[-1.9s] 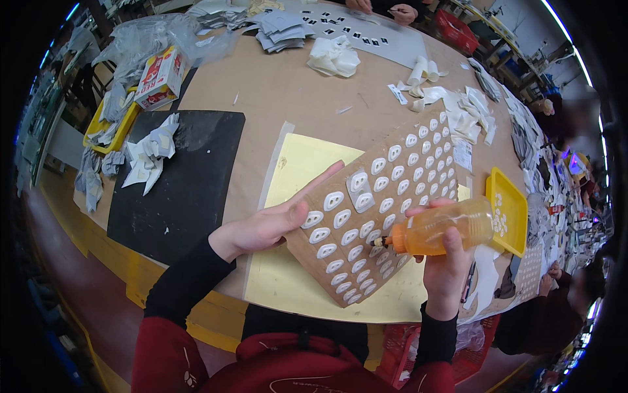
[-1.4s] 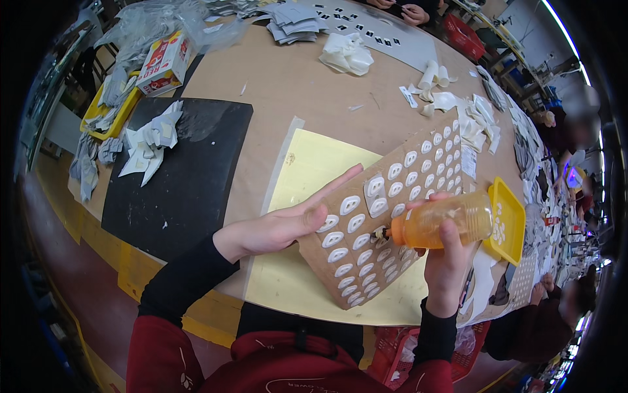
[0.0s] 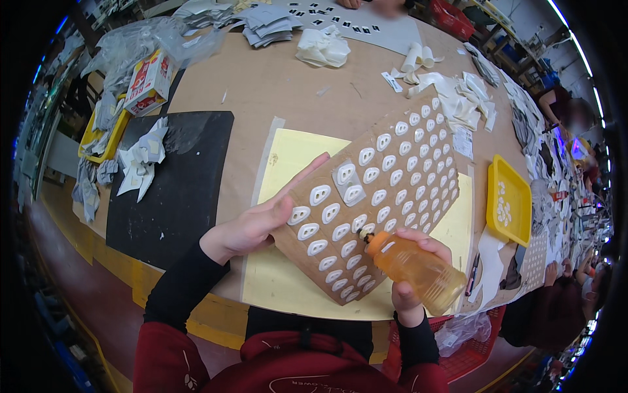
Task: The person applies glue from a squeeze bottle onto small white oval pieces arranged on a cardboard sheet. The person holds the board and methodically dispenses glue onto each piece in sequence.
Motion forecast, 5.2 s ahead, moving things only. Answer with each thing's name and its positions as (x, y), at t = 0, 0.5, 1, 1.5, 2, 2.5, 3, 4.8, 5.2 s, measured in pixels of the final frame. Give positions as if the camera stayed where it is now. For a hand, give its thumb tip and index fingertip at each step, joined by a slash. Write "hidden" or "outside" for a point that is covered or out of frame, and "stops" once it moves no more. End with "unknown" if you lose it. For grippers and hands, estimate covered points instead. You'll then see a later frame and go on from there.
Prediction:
orange glue squeeze bottle: (416, 270) (447, 261) (434, 242) (435, 235) (438, 238) (427, 234) (415, 249) (414, 243) (417, 232)
right hand: (400, 292)/(424, 241) (486, 257)/(445, 235) (474, 239)/(430, 219) (473, 226)/(433, 209) (448, 248)/(442, 201) (428, 245)/(436, 201) (411, 269)/(428, 212) (401, 262)/(426, 202) (398, 248)/(427, 191)

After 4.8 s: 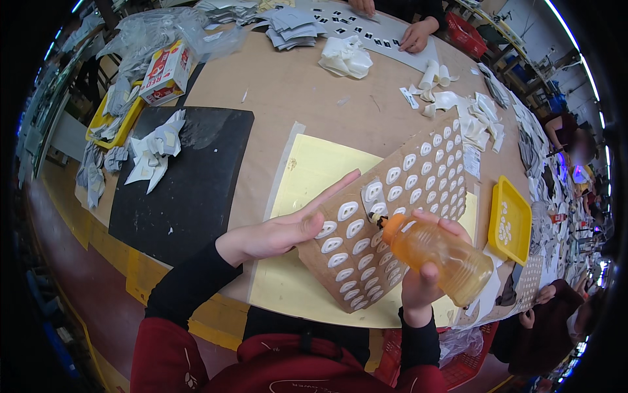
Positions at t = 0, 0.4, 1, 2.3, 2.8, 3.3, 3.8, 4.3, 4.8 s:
orange glue squeeze bottle: (437, 256) (440, 247) (444, 246) (440, 243) (426, 254) (426, 255) (442, 229) (446, 235) (463, 288)
right hand: (428, 274)/(447, 219) (427, 261)/(449, 209) (432, 258)/(456, 212) (440, 255)/(450, 205) (405, 278)/(434, 211) (386, 280)/(431, 219) (417, 244)/(449, 189) (437, 245)/(454, 196) (485, 301)/(468, 259)

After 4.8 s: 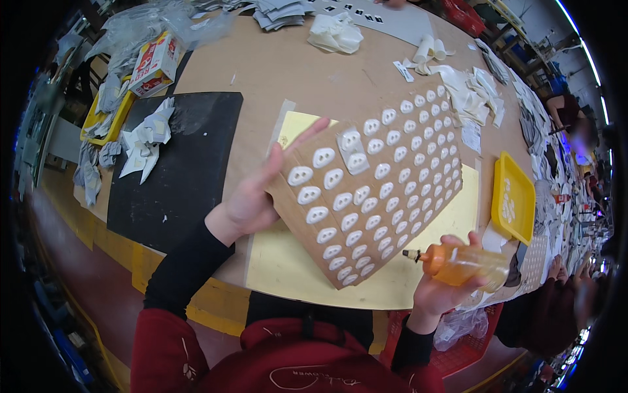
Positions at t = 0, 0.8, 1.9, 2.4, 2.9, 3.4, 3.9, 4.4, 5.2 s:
cardboard sheet with white oval pieces: (383, 180) (392, 188) (394, 190) stops
orange glue squeeze bottle: (464, 266) (448, 308) (430, 307) (424, 314) (416, 319) (421, 317) (427, 327) (417, 325) (413, 321)
left hand: (278, 139)/(330, 128) (266, 186)/(313, 157) (271, 192)/(304, 154) unknown
right hand: (488, 281)/(469, 235) (461, 318)/(451, 283) (430, 320)/(434, 283) (416, 330)/(430, 289) (394, 334)/(422, 297) (401, 333)/(427, 293) (412, 353)/(437, 306) (390, 343)/(425, 305) (381, 333)/(420, 302)

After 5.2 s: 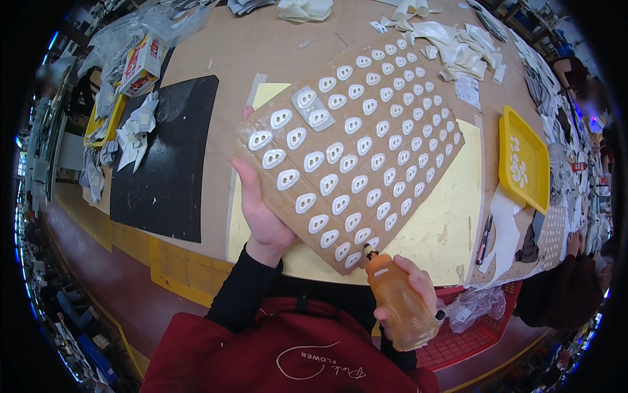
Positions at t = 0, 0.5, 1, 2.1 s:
orange glue squeeze bottle: (401, 300) (404, 300) (421, 278) (423, 276)
right hand: (365, 313)/(410, 277) (369, 313)/(412, 275) (399, 293)/(429, 249) (420, 291)/(433, 246)

